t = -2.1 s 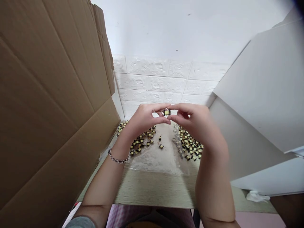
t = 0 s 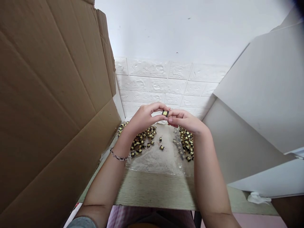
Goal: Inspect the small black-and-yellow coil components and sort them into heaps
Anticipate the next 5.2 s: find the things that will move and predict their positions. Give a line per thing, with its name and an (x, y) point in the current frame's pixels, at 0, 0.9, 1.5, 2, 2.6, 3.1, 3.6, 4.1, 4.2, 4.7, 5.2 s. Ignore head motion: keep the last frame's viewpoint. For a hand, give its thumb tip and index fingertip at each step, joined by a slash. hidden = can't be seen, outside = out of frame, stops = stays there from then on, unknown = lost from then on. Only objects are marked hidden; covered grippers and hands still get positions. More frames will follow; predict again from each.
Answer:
small black-and-yellow coil component: (165, 113) (162, 114) (161, 114) (162, 117) (162, 116) (159, 111) (158, 112) (160, 112) stops
left hand: (166, 117)/(169, 112) (163, 118)/(166, 114) (163, 117)/(164, 114) (164, 120)/(166, 116) (163, 119)/(166, 116) (160, 114)/(162, 111) (160, 115)/(161, 112) (161, 115)/(163, 112) stops
right hand: (168, 120)/(166, 122) (169, 121)/(167, 123) (172, 118)/(168, 121) (172, 115)/(169, 118) (172, 113)/(171, 116) (164, 119)/(163, 120) (169, 115)/(168, 118) (172, 115)/(170, 118) (172, 115)/(170, 117) (174, 114)/(172, 117) (175, 113)/(172, 115)

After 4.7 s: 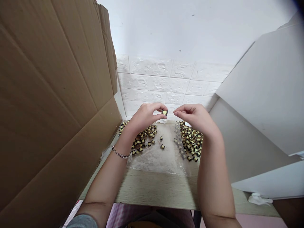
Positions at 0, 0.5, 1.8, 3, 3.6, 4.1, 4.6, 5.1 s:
right hand: (176, 113)/(174, 116) (178, 112)/(174, 114) (167, 110)/(168, 113) (171, 114)/(165, 113) (167, 115)/(165, 117) (167, 113)/(166, 117) (167, 114)/(167, 117) (170, 111)/(170, 115)

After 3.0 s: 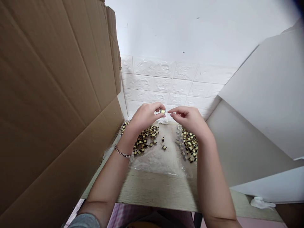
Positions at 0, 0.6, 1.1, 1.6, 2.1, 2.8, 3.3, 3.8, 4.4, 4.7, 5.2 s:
small black-and-yellow coil component: (162, 111) (163, 112) (164, 113) (164, 112) (167, 110) (169, 110) (169, 110) (170, 111) (172, 112) (172, 110) (169, 110)
left hand: (164, 115)/(165, 112) (165, 115)/(166, 113) (166, 116)/(167, 113) (165, 115)/(167, 113) (168, 113)/(171, 108) (171, 113)/(173, 108) (170, 112)/(173, 108) (171, 113)/(173, 110) (173, 114)/(175, 110) (173, 113)/(175, 108) (171, 113)/(173, 108)
right hand: (174, 114)/(168, 114) (169, 116)/(167, 118) (169, 114)/(168, 118) (169, 114)/(169, 117) (172, 112)/(173, 116) (173, 112)/(173, 115) (171, 112)/(172, 115) (173, 113)/(172, 115) (173, 114)/(172, 115) (176, 108)/(174, 110) (177, 109)/(174, 109)

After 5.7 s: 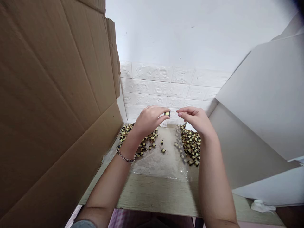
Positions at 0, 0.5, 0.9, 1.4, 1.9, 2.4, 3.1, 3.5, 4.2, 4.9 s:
right hand: (178, 113)/(176, 112) (177, 115)/(175, 113) (176, 115)/(175, 113) (177, 115)/(176, 113) (176, 116)/(175, 115) (177, 116)/(176, 115) (180, 109)/(176, 115) (179, 111)/(178, 117) (178, 112)/(178, 118) (173, 114)/(174, 119)

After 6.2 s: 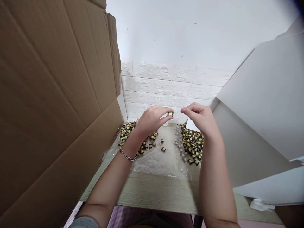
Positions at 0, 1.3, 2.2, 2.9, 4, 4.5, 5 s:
small black-and-yellow coil component: (171, 114) (170, 113) (171, 115) (174, 114) (177, 114) (175, 112) (172, 111)
left hand: (173, 117)/(174, 112) (173, 117)/(173, 112) (174, 119)/(174, 114) (177, 118)/(178, 112) (179, 118)/(181, 112) (179, 116)/(178, 110) (176, 115)/(175, 108)
right hand: (182, 109)/(183, 114) (184, 114)/(185, 120) (178, 114)/(176, 117) (181, 115)/(180, 119) (181, 115)/(177, 119) (178, 112)/(175, 117) (175, 109)/(173, 112)

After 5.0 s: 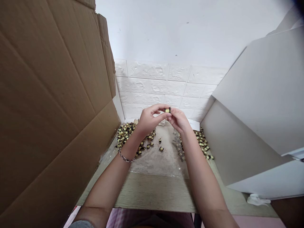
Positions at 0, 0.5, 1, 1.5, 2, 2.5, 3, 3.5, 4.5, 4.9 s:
small black-and-yellow coil component: (168, 111) (166, 111) (166, 110) (168, 111) (167, 117) (166, 119) (157, 111) (156, 110) (160, 111) (159, 110)
left hand: (171, 114)/(170, 108) (171, 114)/(170, 108) (169, 114)/(167, 106) (169, 119)/(165, 105) (164, 120)/(167, 107) (165, 123)/(169, 116) (159, 114)/(160, 110) (159, 113)/(159, 109) (164, 114)/(164, 110) (163, 114)/(162, 108)
right hand: (170, 109)/(169, 112) (173, 111)/(171, 106) (169, 113)/(166, 108) (171, 110)/(167, 110) (168, 113)/(164, 117) (164, 115)/(160, 119) (166, 106)/(161, 112) (164, 112)/(163, 111) (168, 108)/(167, 111) (168, 107)/(167, 109)

